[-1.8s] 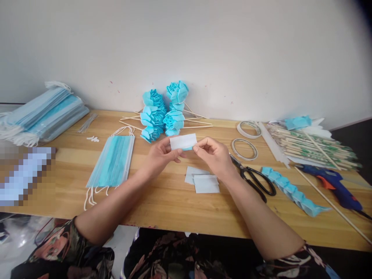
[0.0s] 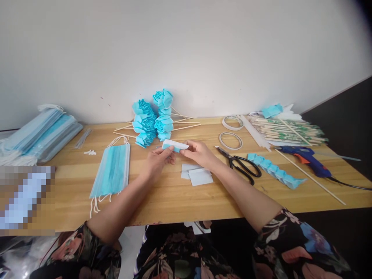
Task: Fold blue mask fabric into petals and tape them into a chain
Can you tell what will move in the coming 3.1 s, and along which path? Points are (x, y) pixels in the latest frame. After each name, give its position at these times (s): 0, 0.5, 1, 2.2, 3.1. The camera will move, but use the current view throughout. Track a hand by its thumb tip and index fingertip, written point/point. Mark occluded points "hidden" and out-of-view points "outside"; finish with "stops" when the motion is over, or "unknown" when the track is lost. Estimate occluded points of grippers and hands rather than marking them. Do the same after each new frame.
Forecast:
right hand: (180, 151)/(182, 153) (179, 151)/(183, 157) (183, 145)/(185, 153) (179, 153)/(175, 139) (182, 146)/(184, 149)

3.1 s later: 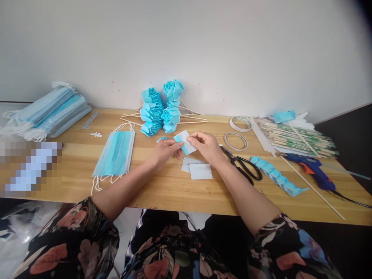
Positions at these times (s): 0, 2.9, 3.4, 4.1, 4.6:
blue and white mask fabric piece: (185, 143) (185, 141) (183, 140) (197, 134) (194, 138)
left hand: (187, 144)/(181, 152) (184, 140)/(181, 149) (184, 141)/(182, 148) (199, 136)/(199, 140) (197, 141)/(196, 145)

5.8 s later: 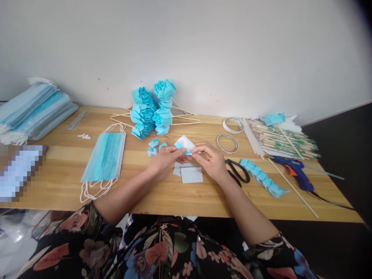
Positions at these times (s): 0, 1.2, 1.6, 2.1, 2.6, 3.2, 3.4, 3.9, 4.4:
blue and white mask fabric piece: (185, 145) (187, 145) (188, 147) (190, 147) (191, 147) (191, 147) (192, 145) stops
left hand: (190, 149)/(189, 156) (187, 150)/(186, 156) (186, 154)/(185, 159) (188, 151)/(184, 157) (187, 150)/(182, 154) (186, 149)/(182, 154) (185, 146)/(183, 152) (189, 151)/(188, 153) (188, 151)/(185, 157)
right hand: (193, 153)/(192, 154) (201, 146)/(193, 139) (191, 154)/(193, 157) (190, 154)/(195, 156) (189, 153)/(191, 155) (190, 153)/(193, 156) (190, 153)/(192, 154) stops

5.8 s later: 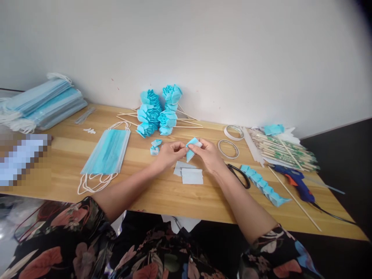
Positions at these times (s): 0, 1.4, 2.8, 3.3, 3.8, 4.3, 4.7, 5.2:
blue and white mask fabric piece: (192, 147) (190, 152) (188, 153) (189, 153) (188, 150) (191, 150) (190, 144) (190, 142)
right hand: (188, 145)/(191, 148) (193, 145)/(194, 146) (194, 150)/(190, 149) (195, 150)/(190, 149) (196, 143)/(189, 143) (196, 142)/(196, 151) (188, 149)/(192, 154) (195, 144)/(195, 150)

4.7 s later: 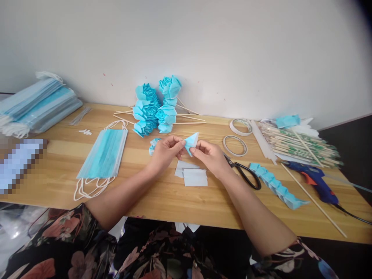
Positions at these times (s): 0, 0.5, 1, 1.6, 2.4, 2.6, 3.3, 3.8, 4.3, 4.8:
left hand: (188, 141)/(184, 147) (192, 148)/(186, 153) (191, 150)/(185, 154) (193, 154)/(187, 156) (192, 149)/(186, 156) (191, 147)/(185, 154) (189, 145)/(185, 154) (190, 148)/(186, 155) stops
right hand: (190, 149)/(194, 154) (196, 143)/(198, 149) (196, 143)/(195, 146) (195, 144)/(197, 148) (195, 144)/(196, 149) (197, 142)/(195, 147) (192, 147)/(192, 149) (193, 147)/(194, 142) (192, 147)/(190, 143) (196, 143)/(196, 147)

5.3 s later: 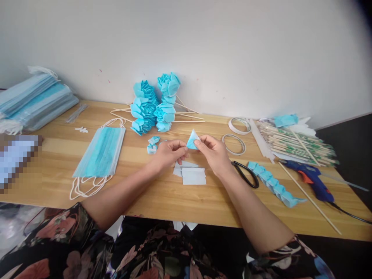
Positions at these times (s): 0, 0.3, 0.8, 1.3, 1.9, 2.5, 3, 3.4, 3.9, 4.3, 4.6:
blue and white mask fabric piece: (192, 141) (190, 142) (189, 144) (192, 147) (189, 145) (186, 141) (184, 140) (185, 141) stops
left hand: (190, 149)/(186, 154) (191, 144)/(185, 150) (188, 139)/(183, 151) (193, 148)/(185, 154) (191, 146)/(184, 152) (189, 142)/(183, 149) (188, 143)/(182, 149) (189, 145)/(183, 151) stops
right hand: (195, 141)/(196, 146) (192, 143)/(192, 148) (190, 145)/(192, 150) (196, 140)/(196, 150) (193, 143)/(194, 150) (195, 145)/(191, 138) (190, 148)/(188, 148) (189, 148)/(190, 148) (189, 147)/(190, 138) (189, 148)/(189, 139) (189, 149)/(187, 140)

